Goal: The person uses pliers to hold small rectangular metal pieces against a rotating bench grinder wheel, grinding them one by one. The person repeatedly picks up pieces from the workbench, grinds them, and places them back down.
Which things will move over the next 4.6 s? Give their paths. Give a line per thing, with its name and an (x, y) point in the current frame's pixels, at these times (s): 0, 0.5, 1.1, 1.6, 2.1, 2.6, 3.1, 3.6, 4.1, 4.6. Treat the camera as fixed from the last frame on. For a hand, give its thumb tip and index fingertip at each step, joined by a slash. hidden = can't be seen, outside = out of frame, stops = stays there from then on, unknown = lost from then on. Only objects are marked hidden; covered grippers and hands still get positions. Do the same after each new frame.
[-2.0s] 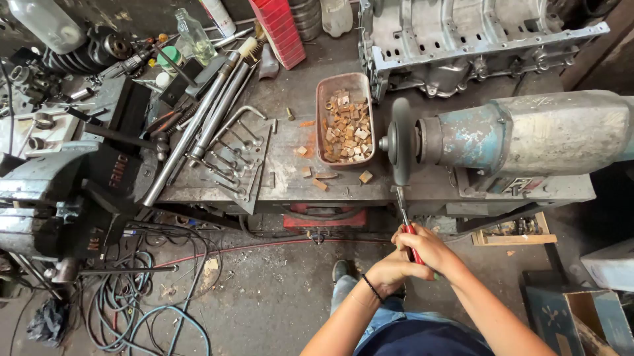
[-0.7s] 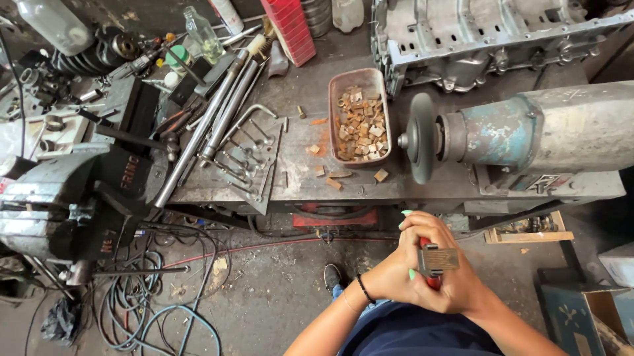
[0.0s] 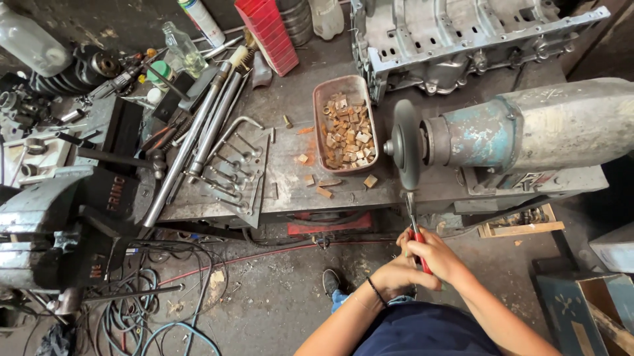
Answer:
red-handled pliers: (416, 231) (414, 229) (392, 243) (398, 264) (371, 279) (350, 283) (354, 281) (358, 275) (349, 259) (370, 253)
small rectangular metal piece: (409, 193) (406, 193) (386, 214) (406, 234) (333, 246) (326, 245) (305, 223) (285, 210) (268, 199) (282, 189)
left hand: (436, 287)/(434, 277) (436, 284)/(440, 268) (419, 291)/(385, 222) (393, 314)/(390, 238) (325, 264)/(324, 236) (314, 251)/(320, 238) (290, 232)/(296, 222) (277, 221)/(276, 215) (265, 207)/(257, 201) (281, 194)/(271, 189)
right hand: (411, 247)/(404, 248) (407, 245)/(404, 246) (387, 255)/(379, 233) (384, 282)/(378, 254) (370, 304)/(346, 289) (353, 309)/(334, 314) (361, 307)/(359, 311) (362, 305)/(342, 300) (346, 291)/(335, 288) (365, 285)/(350, 273)

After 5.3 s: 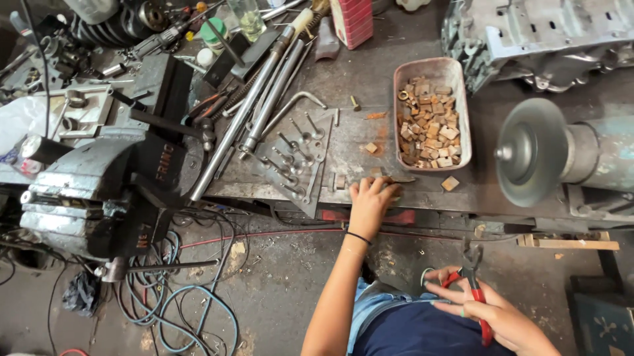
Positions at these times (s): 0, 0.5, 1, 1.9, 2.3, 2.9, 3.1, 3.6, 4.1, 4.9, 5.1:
red-handled pliers: (470, 279) (469, 275) (467, 271) (481, 277) (507, 278) (516, 263) (513, 263) (512, 263) (515, 263) (547, 285) (545, 284)
rusty rectangular metal piece: (393, 193) (403, 195) (448, 232) (464, 232) (502, 229) (510, 213) (507, 213) (508, 214) (512, 214) (543, 264) (542, 263)
left hand: (397, 199)/(398, 186) (403, 202)/(402, 193) (449, 241)/(445, 227) (473, 244)/(467, 232) (511, 288)/(495, 263) (497, 267)/(476, 250) (499, 270)/(477, 250) (496, 270)/(475, 250) (498, 273)/(477, 252) (489, 267)/(476, 245) (497, 274)/(490, 250)
right hand: (465, 309)/(458, 302) (471, 291)/(470, 258) (473, 289)/(466, 248) (478, 285)/(473, 277) (497, 278)/(499, 296) (504, 258)/(500, 272) (502, 261)/(497, 270) (500, 260)/(495, 270) (503, 258)/(502, 278) (536, 271)/(530, 266) (534, 271)/(527, 265)

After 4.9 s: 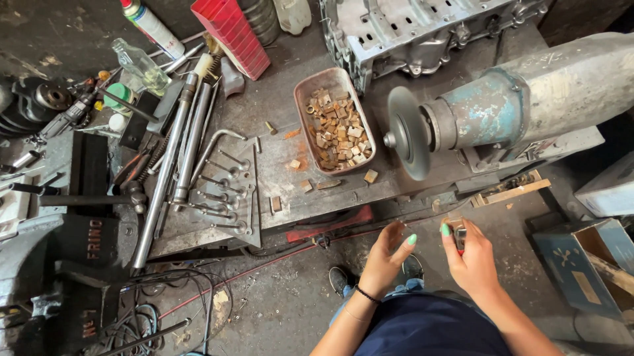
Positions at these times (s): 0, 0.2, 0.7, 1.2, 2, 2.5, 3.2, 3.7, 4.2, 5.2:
red-handled pliers: (460, 240) (458, 240) (458, 204) (467, 191) (449, 248) (448, 261) (438, 221) (436, 215) (439, 214) (442, 269)
rusty rectangular metal piece: (455, 222) (454, 222) (419, 189) (422, 185) (413, 246) (425, 239) (427, 187) (424, 182) (430, 179) (421, 243)
left hand: (412, 241)/(402, 224) (418, 244)/(411, 225) (404, 236)/(402, 227) (414, 246)/(413, 241) (410, 257)/(406, 249) (424, 252)/(418, 244) (465, 280)/(434, 222) (470, 272)/(436, 221) (465, 270)/(437, 229) (420, 255)/(435, 234)
right hand: (447, 231)/(444, 228) (446, 231)/(442, 227) (461, 215)/(464, 208) (477, 202)/(483, 198) (466, 261)/(450, 231) (446, 267)/(441, 259) (427, 216)/(432, 233) (425, 213)/(428, 227) (427, 211)/(428, 231) (429, 277)/(414, 270)

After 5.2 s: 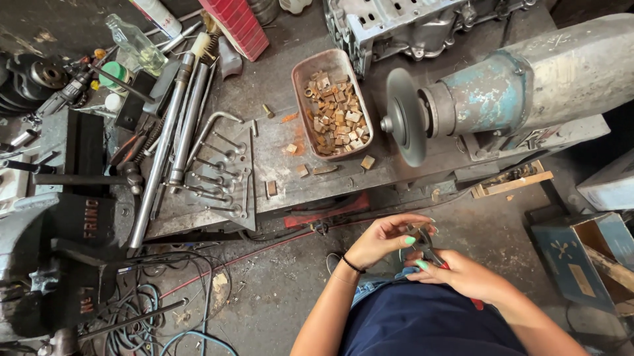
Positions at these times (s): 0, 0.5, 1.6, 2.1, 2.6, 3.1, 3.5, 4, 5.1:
red-handled pliers: (434, 257) (441, 223) (421, 193) (422, 193) (431, 196) (445, 223) (416, 203) (418, 191) (417, 191)
rusty rectangular metal piece: (414, 230) (436, 197) (428, 160) (427, 163) (432, 169) (459, 205) (406, 187) (408, 174) (399, 176)
left hand: (410, 242)/(428, 222) (436, 285)/(427, 216) (423, 240)/(399, 183) (419, 243)/(399, 188) (442, 265)/(400, 195) (452, 285)/(409, 218) (451, 259)/(428, 209) (461, 245)/(440, 197) (482, 251)/(466, 204)
right hand: (420, 265)/(406, 258) (421, 218)/(430, 245) (407, 183)/(403, 197) (404, 187)/(404, 203) (413, 188)/(414, 210) (423, 224)/(416, 232) (409, 209)/(409, 216) (418, 197)/(426, 203) (420, 201)/(426, 200)

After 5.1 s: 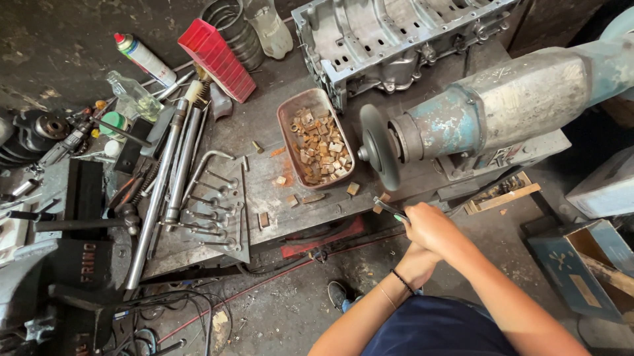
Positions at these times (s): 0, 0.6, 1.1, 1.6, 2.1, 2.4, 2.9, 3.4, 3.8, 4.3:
red-handled pliers: (399, 216) (416, 204) (413, 200) (427, 205) (450, 255) (443, 268) (446, 274) (448, 246) (437, 217) (427, 203)
rusty rectangular metal piece: (381, 203) (391, 203) (390, 201) (403, 212) (428, 272) (425, 278) (421, 288) (414, 256) (402, 220) (397, 201)
left hand: (464, 270)/(447, 225) (512, 239)/(484, 201) (508, 231)/(481, 193) (505, 250)/(481, 212) (435, 290)/(429, 255) (435, 299)/(437, 272) (429, 306)/(419, 277) (411, 265)/(418, 254) (400, 224)/(397, 221) (389, 208)/(390, 203)
right hand: (402, 225)/(409, 224) (424, 210)/(432, 206) (423, 205)/(430, 202) (441, 216)/(439, 213) (474, 257)/(457, 251) (463, 269)/(443, 259) (464, 282)/(420, 248) (431, 253)/(421, 249) (421, 223)/(419, 218) (408, 205)/(410, 202)

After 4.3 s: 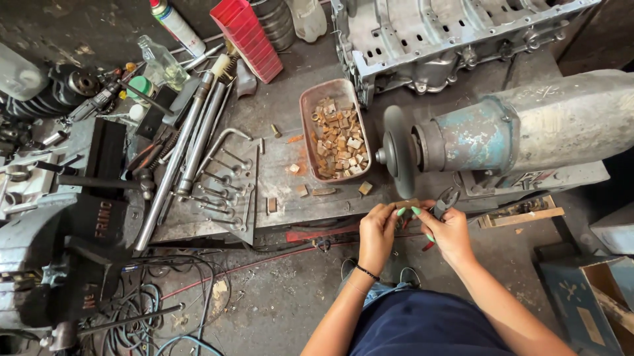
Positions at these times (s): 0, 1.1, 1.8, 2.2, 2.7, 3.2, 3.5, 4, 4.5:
red-handled pliers: (439, 211) (438, 207) (436, 209) (440, 211) (445, 208) (442, 207) (442, 207) (452, 211) (443, 217)
left hand: (397, 210)/(399, 206) (397, 204)/(398, 201) (396, 206)/(398, 203) (395, 212)/(395, 207) (416, 217)/(412, 210) (402, 224)/(400, 223) (399, 225)/(398, 223) (401, 226)/(396, 223) (401, 217)/(398, 211)

